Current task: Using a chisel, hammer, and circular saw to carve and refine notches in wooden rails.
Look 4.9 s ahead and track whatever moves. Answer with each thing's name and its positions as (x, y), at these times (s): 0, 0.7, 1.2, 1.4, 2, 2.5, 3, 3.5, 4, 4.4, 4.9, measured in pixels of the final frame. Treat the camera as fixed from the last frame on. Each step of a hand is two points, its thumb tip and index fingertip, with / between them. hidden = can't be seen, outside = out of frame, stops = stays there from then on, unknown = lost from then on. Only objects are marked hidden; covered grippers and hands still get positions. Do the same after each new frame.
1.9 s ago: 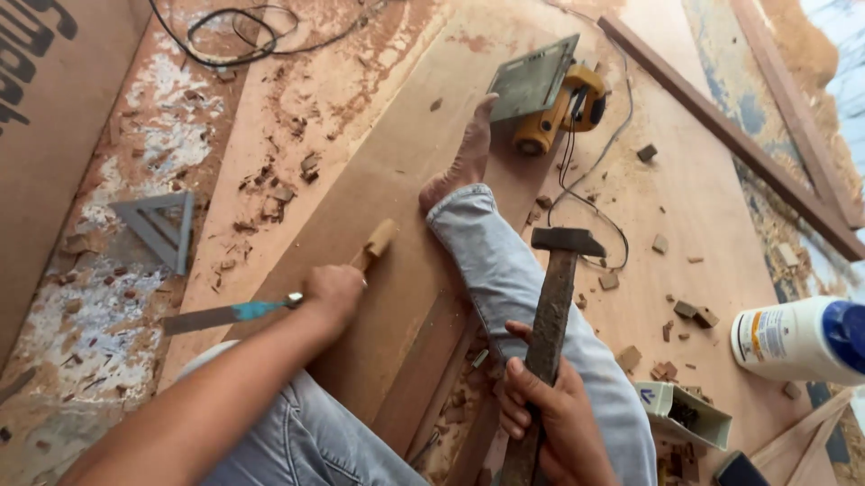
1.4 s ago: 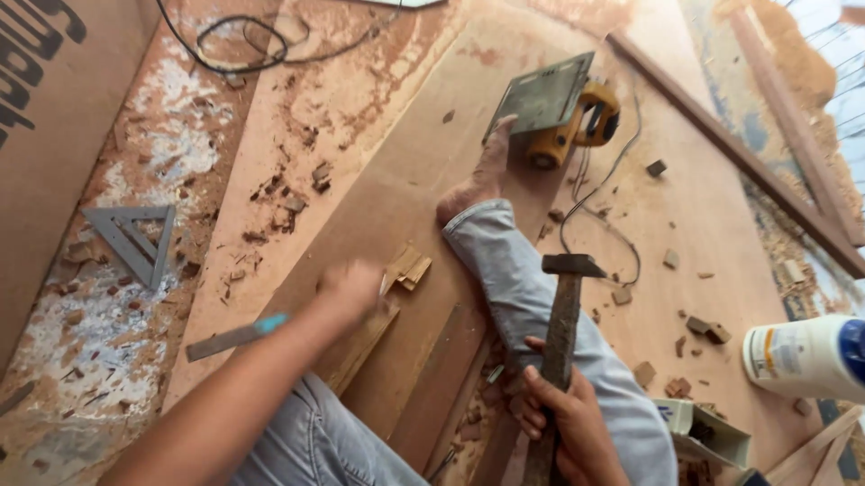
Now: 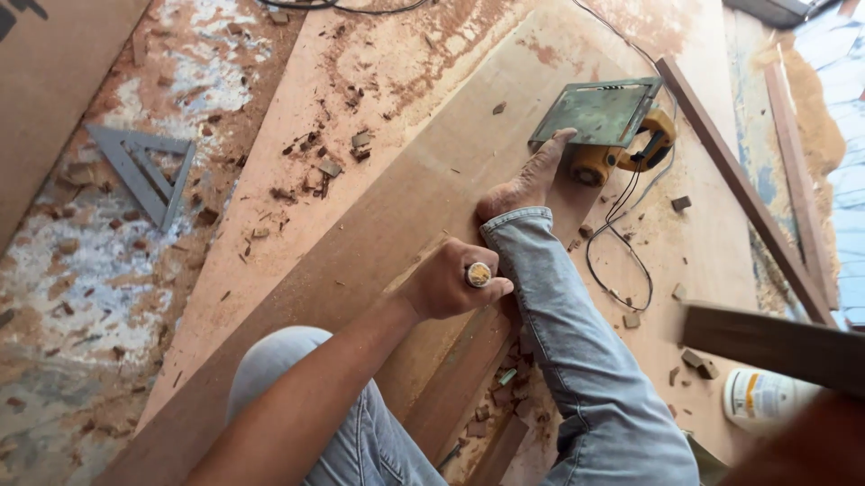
hammer with wooden handle: (797, 351) (689, 309) (759, 355) (775, 368) (556, 278) (635, 275) (685, 285) (754, 268) (567, 265) (725, 242) (798, 273)
chisel with teal neck: (477, 275) (434, 218) (469, 248) (463, 246) (455, 251) (434, 217) (442, 225) (457, 233) (465, 218) (449, 220) (500, 225)
left hand: (509, 282)/(474, 283) (477, 224)/(460, 229) (503, 260)/(472, 263) (497, 257)/(467, 262) (482, 269)/(482, 264) (454, 171)/(439, 204) (482, 209)/(449, 234) (492, 215)/(470, 241) (497, 219)/(473, 231) (498, 223)/(460, 231) (534, 235)/(498, 242)
right hand: (744, 346)/(739, 350) (606, 345)/(626, 312) (693, 336)/(729, 293) (728, 337)/(775, 283) (585, 299)/(581, 261) (586, 318)/(608, 305) (610, 321)/(646, 293) (646, 306)/(687, 269) (587, 297)/(596, 253) (655, 312)/(687, 256) (685, 314)/(704, 297)

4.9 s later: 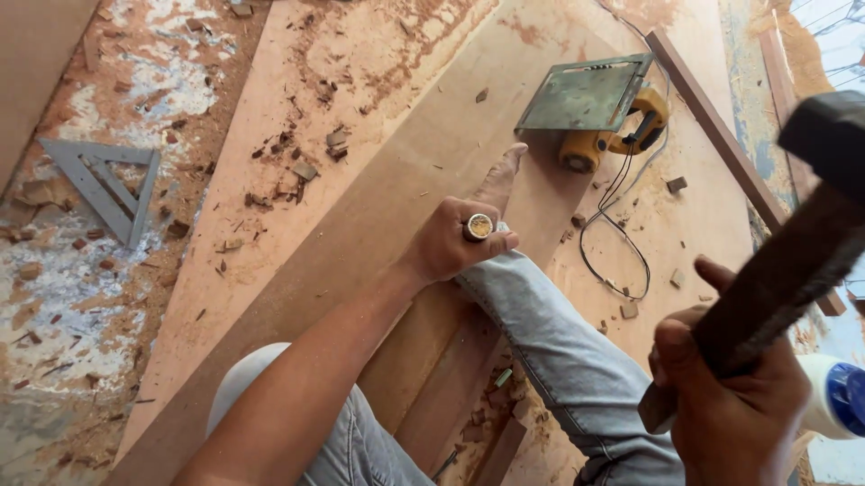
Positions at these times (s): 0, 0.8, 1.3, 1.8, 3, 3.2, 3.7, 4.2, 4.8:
hammer with wooden handle: (777, 277) (802, 357) (564, 292) (671, 275) (546, 281) (581, 257) (533, 370) (493, 464) (493, 464)
chisel with teal neck: (477, 228) (457, 223) (468, 246) (410, 193) (445, 239) (448, 223) (441, 231) (428, 249) (472, 282)
left hand: (513, 238)/(476, 246) (494, 229)/(455, 241) (492, 250)/(482, 249) (443, 178)/(430, 207) (485, 240)/(468, 236) (480, 232)/(462, 233) (475, 238)/(449, 250) (481, 229)/(443, 252) (455, 239)/(466, 227)
right hand: (664, 321)/(683, 302) (725, 330)/(786, 300) (596, 309)/(588, 263) (624, 323)/(661, 297) (574, 288)/(565, 250) (572, 272)/(576, 235) unknown

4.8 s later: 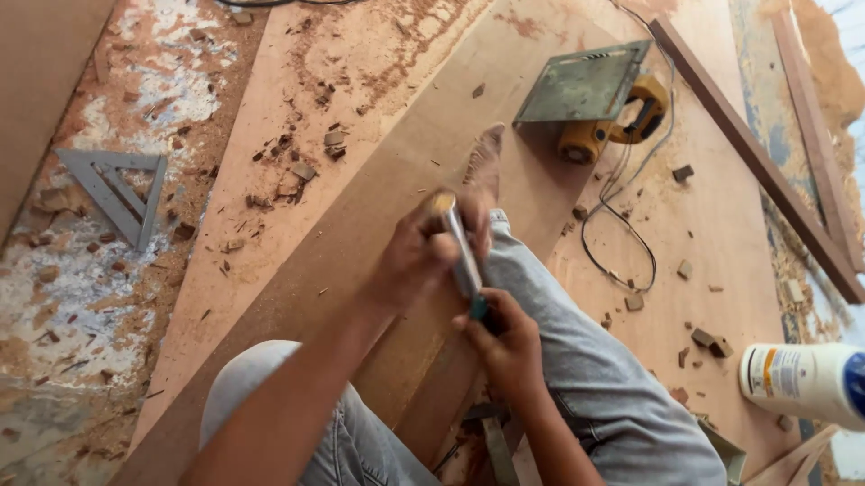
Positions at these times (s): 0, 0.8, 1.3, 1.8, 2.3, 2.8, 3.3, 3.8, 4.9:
hammer with wooden handle: (497, 452) (497, 452) (497, 452) (591, 376) (712, 277) (499, 233) (484, 198) (463, 227) (464, 233)
chisel with teal neck: (466, 270) (535, 264) (445, 213) (496, 214) (490, 221) (476, 238) (459, 231) (447, 246) (455, 252)
pale notched wooden rail: (384, 331) (387, 291) (360, 289) stops
left hand: (443, 225)/(458, 216) (375, 283)/(380, 280) (479, 230)/(481, 222) (528, 227)/(507, 237) (519, 232)/(498, 242) (511, 250)/(498, 257) (489, 243)/(493, 242) (487, 253)/(485, 253) (487, 252)/(501, 244)
right hand: (457, 325)/(476, 290) (523, 301)/(521, 294) (479, 318)/(490, 281) unknown

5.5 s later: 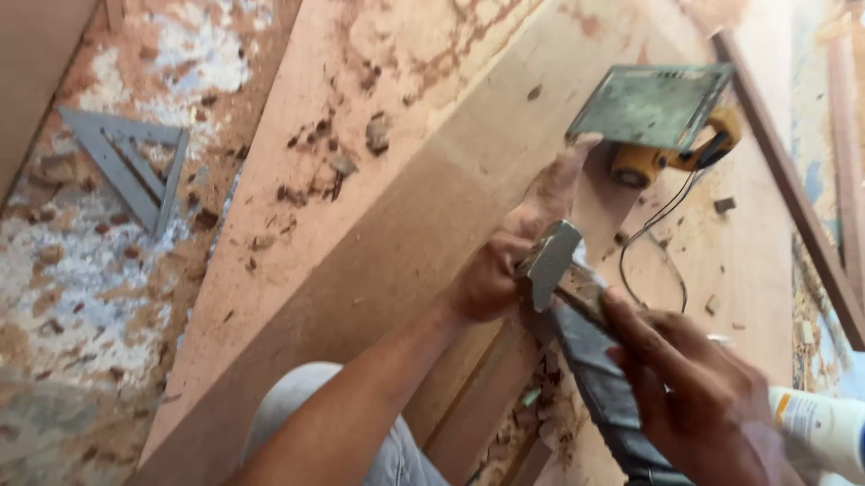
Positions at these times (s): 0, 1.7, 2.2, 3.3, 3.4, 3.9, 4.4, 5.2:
hammer with wooden handle: (597, 304) hidden (670, 319) (717, 318) (576, 342) (562, 369) (569, 380) (593, 384)
chisel with teal neck: (523, 269) (563, 266) (536, 267) (505, 312) (498, 322) (475, 341) hidden hidden
left hand: (562, 300)/(561, 285) (589, 304)/(533, 285) (561, 294)/(530, 290) (547, 352)/(511, 345) (548, 359)/(507, 343) (521, 382)/(510, 358) (472, 351)/(479, 361) (507, 409)/(476, 370)

